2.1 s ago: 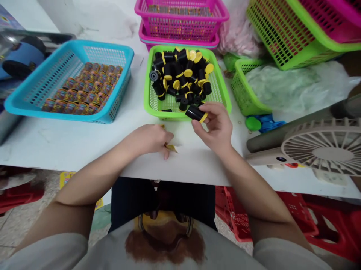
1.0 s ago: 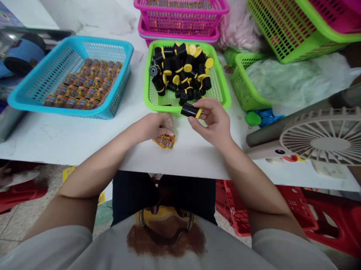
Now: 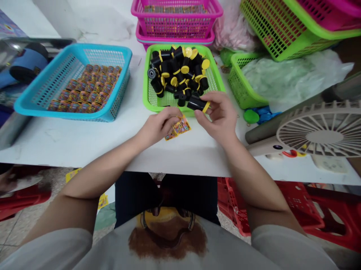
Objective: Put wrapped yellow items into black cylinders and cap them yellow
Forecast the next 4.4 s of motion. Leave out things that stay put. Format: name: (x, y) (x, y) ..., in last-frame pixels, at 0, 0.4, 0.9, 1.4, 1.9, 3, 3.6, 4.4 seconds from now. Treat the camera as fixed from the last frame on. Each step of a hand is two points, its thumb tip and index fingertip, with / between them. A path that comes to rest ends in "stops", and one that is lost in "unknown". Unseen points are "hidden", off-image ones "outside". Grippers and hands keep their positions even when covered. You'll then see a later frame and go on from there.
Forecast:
black cylinder with yellow cap: (198, 104) (194, 109) (196, 111) (188, 119) (185, 125) (175, 125) (170, 129) (170, 133)
yellow printed label sleeve: (180, 127) (178, 120) (182, 128) (180, 125) (175, 127) (174, 129) hidden hidden
left hand: (177, 119)/(180, 120) (185, 126)/(178, 118) (178, 129)/(181, 107) (183, 128)/(180, 104) (183, 136)/(180, 109) (188, 134)/(182, 115) (180, 137)/(175, 109) (181, 147)/(181, 112)
right hand: (194, 114)/(199, 100) (193, 116)/(195, 103) (202, 109)/(199, 101) (188, 127)/(191, 114) (183, 138)/(185, 122) (174, 135)/(170, 120) (173, 136)/(167, 131) (173, 142)/(167, 136)

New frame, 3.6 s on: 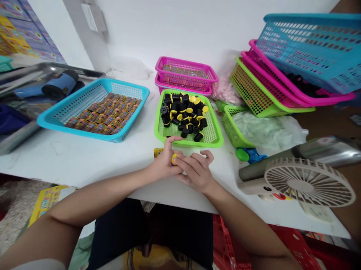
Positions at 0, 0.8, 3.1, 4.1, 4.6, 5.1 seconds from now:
black cylinder with yellow cap: hidden hidden (175, 128) (195, 152) (188, 152) (184, 154)
yellow printed label sleeve: hidden hidden (175, 162) (177, 157) stops
left hand: (184, 168)/(182, 142) (184, 177)/(187, 146) (177, 165)/(177, 164) unknown
right hand: (177, 166)/(172, 160) (178, 172)/(174, 166) (177, 135)/(169, 126) (197, 149)/(195, 146) (182, 159)/(188, 148) (183, 155)/(184, 147)

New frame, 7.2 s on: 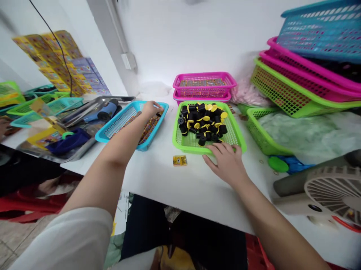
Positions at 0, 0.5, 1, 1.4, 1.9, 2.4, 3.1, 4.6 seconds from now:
black cylinder with yellow cap: hidden hidden hidden (210, 131) (228, 145) (216, 151) (209, 154) (204, 161)
yellow printed label sleeve: (180, 160) (180, 160) (181, 162) (181, 162) (202, 152) (200, 160) (198, 158) (195, 164)
left hand: (163, 111)/(159, 109) (166, 107)/(165, 106) (177, 166)/(176, 168) (175, 167)/(173, 170) (211, 159)/(195, 157) (197, 157)/(196, 165) (203, 160)/(202, 161) (204, 170)/(203, 165)

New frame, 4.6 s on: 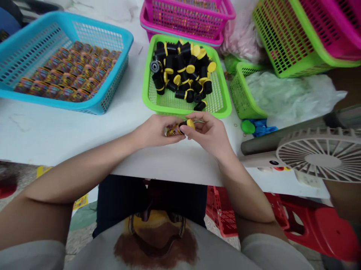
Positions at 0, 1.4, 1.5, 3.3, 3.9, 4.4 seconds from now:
black cylinder with yellow cap: (186, 127) (175, 126) (171, 126) hidden hidden hidden
black cylinder with yellow cap: hidden hidden hidden hidden (153, 70) (196, 62)
left hand: (184, 137)/(183, 131) (188, 133)/(185, 107) (184, 135)/(179, 103) (123, 39)/(116, 48) (154, 134)/(153, 135) (146, 126)/(148, 128)
right hand: (176, 131)/(187, 123) (175, 139)/(171, 121) (174, 138)/(166, 124) (188, 114)/(187, 110) (155, 84)/(151, 64) (181, 67)/(184, 49)

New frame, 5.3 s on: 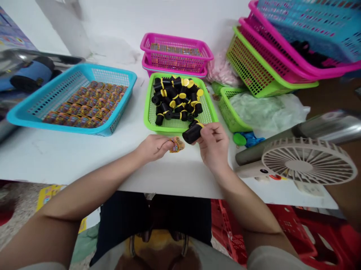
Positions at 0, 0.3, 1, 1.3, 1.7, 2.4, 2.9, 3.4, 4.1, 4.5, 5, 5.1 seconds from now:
black cylinder with yellow cap: (193, 133) (188, 136) (181, 139) (176, 143) (174, 147) (174, 143) (173, 140) (169, 146) (165, 159) (159, 116) hidden hidden
yellow printed label sleeve: (177, 145) (176, 143) (169, 141) (168, 144) (167, 146) (168, 144) (170, 143) (167, 149) (160, 130) (155, 117) hidden hidden
left hand: (173, 143)/(170, 150) (172, 144)/(172, 147) (180, 146)/(178, 136) (181, 150)/(177, 133) (176, 153)/(176, 135) (178, 153)/(179, 128) (180, 148)/(173, 124) (180, 158)/(178, 137) (177, 172)/(182, 145) (162, 124)/(156, 113) unknown
right hand: (204, 130)/(204, 132) (197, 135)/(200, 128) (179, 148)/(184, 135) (175, 150)/(176, 140) (175, 149)/(173, 143) (179, 147)/(181, 133) (173, 152)/(169, 135) (167, 158)/(165, 146) (170, 170)/(163, 167) (180, 142)/(186, 129) (181, 134)/(182, 126) (181, 135)/(182, 126)

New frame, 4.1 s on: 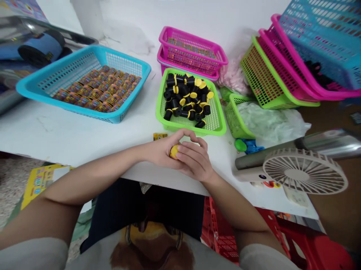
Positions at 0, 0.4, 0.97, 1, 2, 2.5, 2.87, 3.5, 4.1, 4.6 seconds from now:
black cylinder with yellow cap: (175, 152) (175, 109) hidden hidden hidden hidden hidden hidden hidden hidden
yellow printed label sleeve: (173, 124) (171, 110) hidden hidden hidden hidden hidden hidden hidden hidden
black cylinder with yellow cap: hidden hidden hidden hidden (208, 101) (208, 126) (214, 127) (201, 134) (200, 134) (198, 136)
yellow printed label sleeve: hidden (161, 137) (161, 137) (161, 137) (161, 138) (184, 142) (191, 138) (187, 137) stops
left hand: (185, 166)/(193, 141) (177, 119)/(173, 106) unknown
right hand: (177, 164)/(173, 159) (188, 139)/(199, 126) (189, 132)/(190, 124) (189, 132)/(190, 124) (197, 109)/(206, 95) (206, 130)/(207, 118) (219, 127)/(222, 119) (206, 132)/(208, 128) (209, 130)/(209, 137) (203, 129)/(208, 142)

